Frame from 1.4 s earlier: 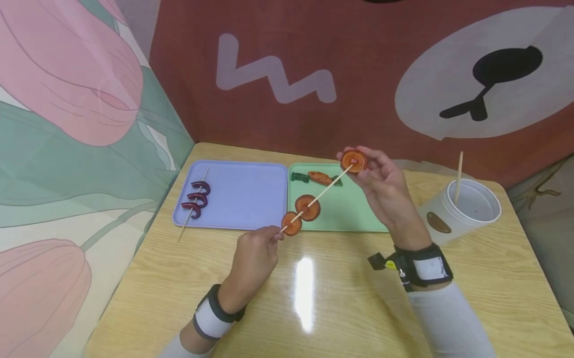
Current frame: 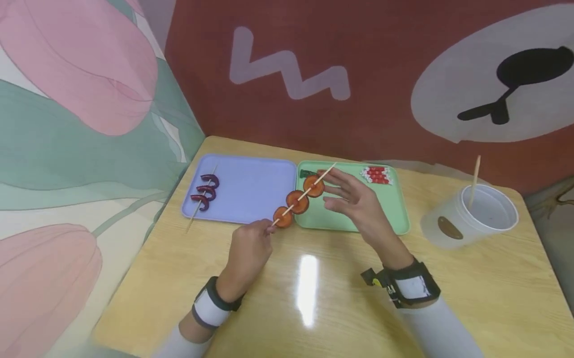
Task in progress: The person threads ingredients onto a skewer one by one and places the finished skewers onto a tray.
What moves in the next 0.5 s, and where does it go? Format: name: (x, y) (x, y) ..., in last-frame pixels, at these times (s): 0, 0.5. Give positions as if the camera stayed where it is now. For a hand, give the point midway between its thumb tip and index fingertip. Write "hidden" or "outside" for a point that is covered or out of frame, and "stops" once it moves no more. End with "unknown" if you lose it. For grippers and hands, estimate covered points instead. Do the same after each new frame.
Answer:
wooden skewer with orange slices: (299, 200) (228, 189)
round orange slice: (314, 186) (234, 176)
left hand: (274, 228) (219, 220)
right hand: (332, 187) (358, 206)

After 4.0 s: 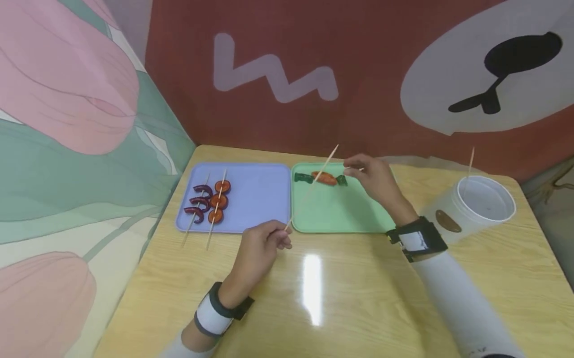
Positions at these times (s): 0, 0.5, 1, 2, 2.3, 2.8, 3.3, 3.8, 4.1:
wooden skewer: (310, 189) (297, 212) (305, 213) (304, 214) (305, 214) (306, 212) (306, 211) (308, 206) (312, 198)
green pepper piece: (342, 180) (341, 182) (343, 183) (342, 184) (342, 183) (342, 183) (337, 182) (326, 190) (304, 208)
left hand: (292, 234) (279, 251) (285, 252) (274, 247) (273, 247) (274, 246) (277, 245) (275, 240) (282, 235)
right hand: (346, 170) (341, 183) (342, 185) (346, 186) (346, 185) (346, 181) (338, 186) (324, 193) (305, 207)

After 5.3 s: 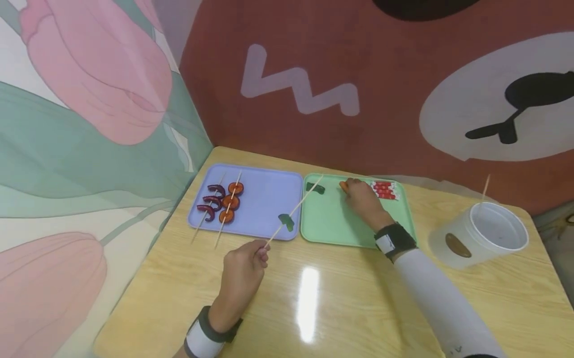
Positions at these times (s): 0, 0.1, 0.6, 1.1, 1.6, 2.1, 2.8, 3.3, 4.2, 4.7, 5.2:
wooden skewer: (294, 211) (296, 211) (316, 215) (316, 214) (312, 207) (303, 208) (262, 217) (279, 220) (293, 212) (295, 211) (280, 204)
green pepper piece: (286, 221) (288, 221) (305, 226) (307, 224) (305, 215) (295, 215) (254, 225) (272, 226) (286, 220) (288, 218) (273, 210)
orange chicken wing: (344, 186) (351, 185) (361, 172) (354, 175) (325, 190) (313, 196) (270, 206) (287, 208) (305, 200) (307, 198) (291, 190)
green pepper piece: (315, 188) (315, 188) (315, 188) (315, 188) (315, 188) (315, 188) (313, 185) (318, 180) (323, 177) (319, 174) (306, 173)
left hand: (267, 249) (269, 250) (280, 251) (283, 251) (281, 247) (268, 239) (231, 256) (248, 253) (262, 248) (263, 245) (252, 238)
right hand: (350, 190) (350, 189) (362, 169) (355, 171) (322, 191) (313, 197) (319, 187) (322, 183) (327, 185) (327, 184) (337, 180)

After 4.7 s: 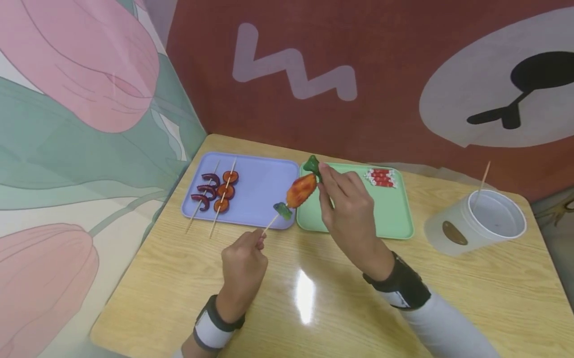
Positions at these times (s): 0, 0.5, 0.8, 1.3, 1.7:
wooden skewer: (290, 203) (275, 196) (256, 190) (244, 198) hidden
green pepper piece: (283, 210) (267, 202) (252, 195) (242, 201) hidden
orange chicken wing: (301, 190) (285, 181) (263, 175) (248, 186) hidden
green pepper piece: (313, 165) (301, 163) (272, 157) (255, 174) hidden
left hand: (257, 238) (246, 230) (241, 226) (234, 228) unknown
right hand: (322, 175) (332, 171) (353, 194) (374, 220) unknown

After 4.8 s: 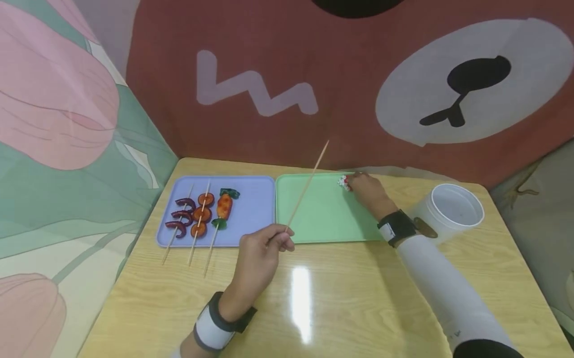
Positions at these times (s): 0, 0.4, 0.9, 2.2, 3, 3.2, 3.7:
wooden skewer: (307, 186) (306, 189) (311, 210) (313, 207) (315, 199) (315, 198) hidden
red and white meat roll: (348, 186) (349, 187) (345, 174) (345, 172) (305, 203) (305, 204) hidden
left hand: (294, 235) (294, 237) (289, 245) (287, 245) (291, 236) (288, 237) unknown
right hand: (356, 186) (356, 190) (347, 172) (346, 171) (309, 206) (307, 205) unknown

